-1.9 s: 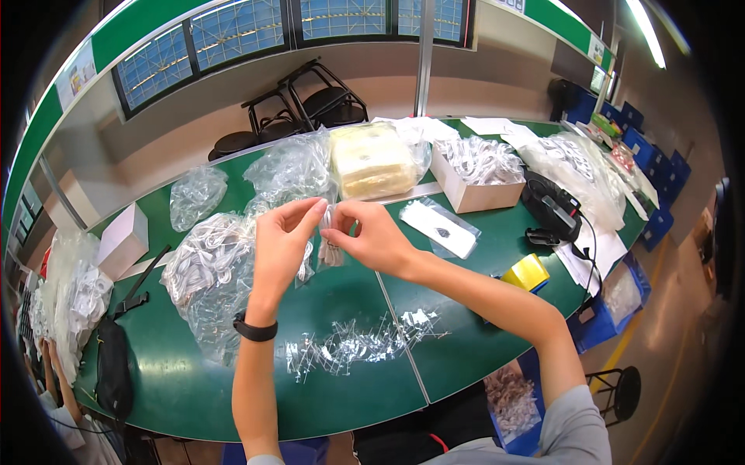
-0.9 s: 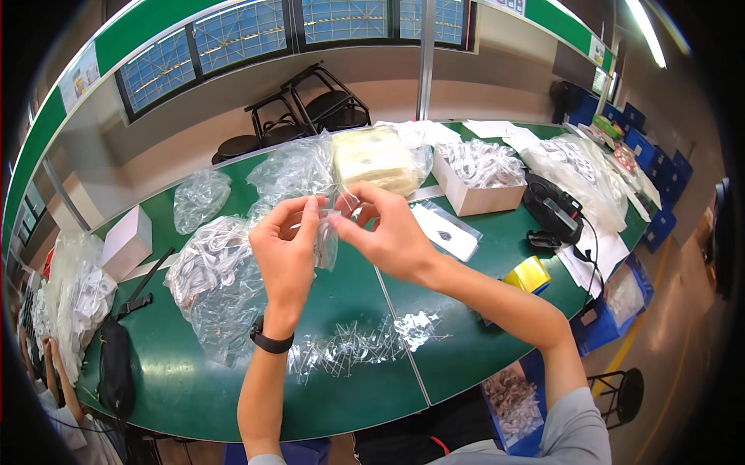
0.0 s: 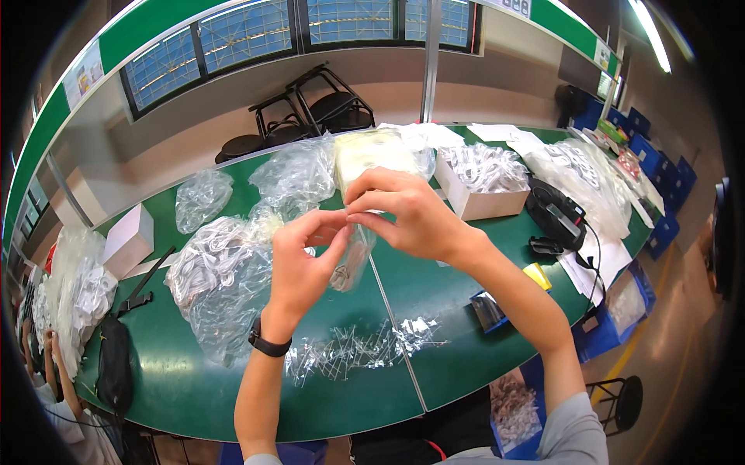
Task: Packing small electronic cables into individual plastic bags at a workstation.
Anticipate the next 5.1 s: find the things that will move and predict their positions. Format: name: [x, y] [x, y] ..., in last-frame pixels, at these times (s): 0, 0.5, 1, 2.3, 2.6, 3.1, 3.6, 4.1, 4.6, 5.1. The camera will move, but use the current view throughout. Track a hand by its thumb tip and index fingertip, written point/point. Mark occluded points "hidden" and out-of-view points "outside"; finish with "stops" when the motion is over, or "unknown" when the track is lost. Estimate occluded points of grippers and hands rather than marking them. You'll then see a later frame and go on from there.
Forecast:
coiled white cable in clear bag: [348, 263] [366, 261] [349, 259] [343, 257] [359, 260] [373, 266] [363, 254] [347, 259] [365, 297] [361, 297]
thin clear adhesive backing strip: hidden [385, 210] [416, 325] hidden hidden hidden hidden hidden hidden hidden
left hand: [346, 229]/[345, 218] [351, 233]/[349, 227] [330, 219]/[329, 211] [329, 220]/[327, 212] [345, 227]/[345, 220] [344, 236]/[346, 217] [329, 225]/[315, 186] [309, 221]/[312, 204] [310, 269]/[319, 254] [315, 255]/[316, 246]
right hand: [360, 218]/[358, 212] [392, 173]/[386, 180] [431, 328]/[419, 316] [442, 367]/[443, 339] [427, 311]/[429, 271] [389, 240]/[392, 231] [366, 221]/[368, 212] [366, 215]/[365, 205] [396, 259]/[385, 248] [404, 294]/[379, 211]

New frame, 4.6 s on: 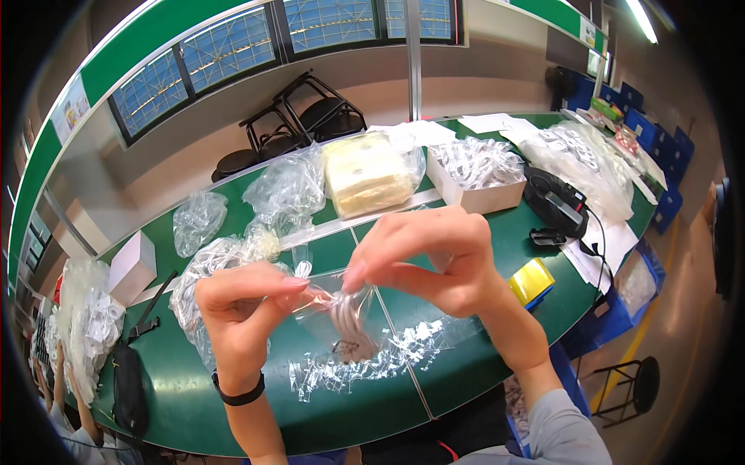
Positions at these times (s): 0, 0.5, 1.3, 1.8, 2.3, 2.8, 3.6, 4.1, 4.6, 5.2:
coiled white cable in clear bag: [347, 320] [344, 319] [356, 286] [346, 293] [327, 293] [339, 288] [333, 263] [332, 260] [356, 262] [366, 306]
left hand: [294, 293]/[299, 279] [294, 281]/[295, 271] [299, 261]/[305, 240] [313, 257]/[315, 237] [305, 244]/[307, 227] [322, 246]/[326, 231] [309, 239]/[310, 223] [300, 239]/[296, 222] [307, 244]/[308, 222] [307, 271]/[316, 254]
right hand: [378, 278]/[359, 271] [386, 314]/[350, 233] [372, 250]/[369, 225] [376, 262]/[372, 254] [363, 253]/[360, 246] [355, 259]/[358, 243] [365, 259]/[363, 236] [357, 222]/[354, 220] [360, 230]/[358, 228] [386, 263]/[371, 249]

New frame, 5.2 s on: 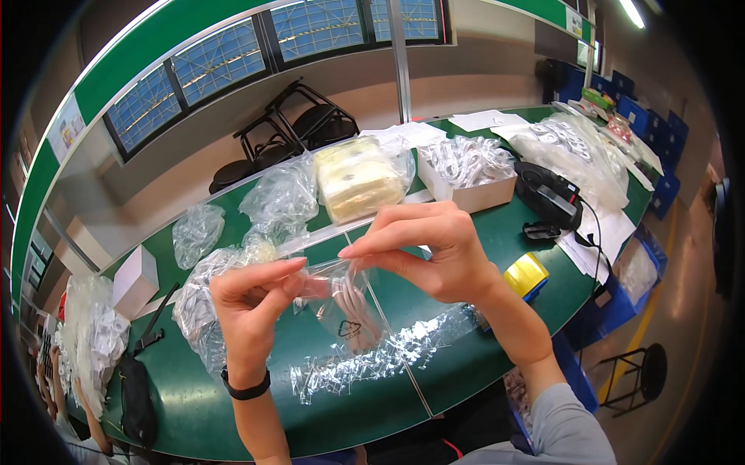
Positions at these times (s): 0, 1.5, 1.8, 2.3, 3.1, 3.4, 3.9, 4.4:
coiled white cable in clear bag: [350, 308] [345, 293] [352, 273] [467, 155] hidden hidden hidden hidden
coiled white cable in clear bag: [297, 295] [297, 295] [297, 295] [297, 295] [311, 262] [295, 272] [296, 285] [300, 302]
left hand: [294, 277]/[302, 261] [324, 275]/[322, 254] [327, 252]/[328, 237] [295, 245]/[289, 236] [304, 237]/[312, 223] [295, 229]/[310, 220] [311, 233]/[314, 224] [323, 241]/[327, 231]
right hand: [368, 266]/[350, 253] [356, 268]/[344, 257] [365, 242]/[362, 237] [457, 167]/[458, 163] [308, 226]/[318, 229] [310, 220]/[311, 220] [320, 234]/[311, 224] [329, 230]/[335, 226]

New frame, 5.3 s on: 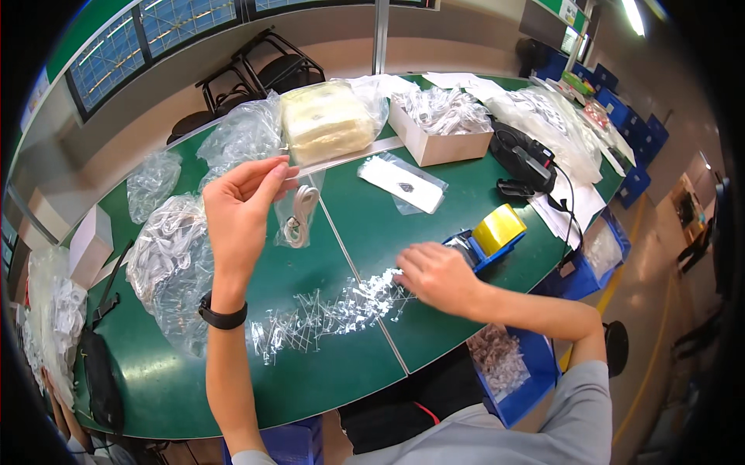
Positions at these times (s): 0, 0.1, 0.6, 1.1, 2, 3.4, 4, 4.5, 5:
coiled white cable in clear bag: [299, 215] [299, 215] [300, 213] [299, 213] [297, 213] [365, 246] [406, 220] [408, 224] [414, 279]
left hand: [280, 168]/[287, 160] [282, 168]/[289, 160] [281, 170]/[288, 161] [279, 169]/[286, 161] [278, 169]/[284, 161] [333, 197]/[338, 183] [346, 206]/[349, 191] [354, 210]/[357, 194] [357, 232]/[366, 228]
right hand: [403, 279]/[407, 264] [402, 302]/[404, 277] [405, 353]/[399, 298] [418, 345]/[405, 304] [436, 318]/[425, 284] [382, 205]/[375, 195] [397, 183]/[390, 178] [403, 189]/[395, 181] [432, 227]/[416, 223]

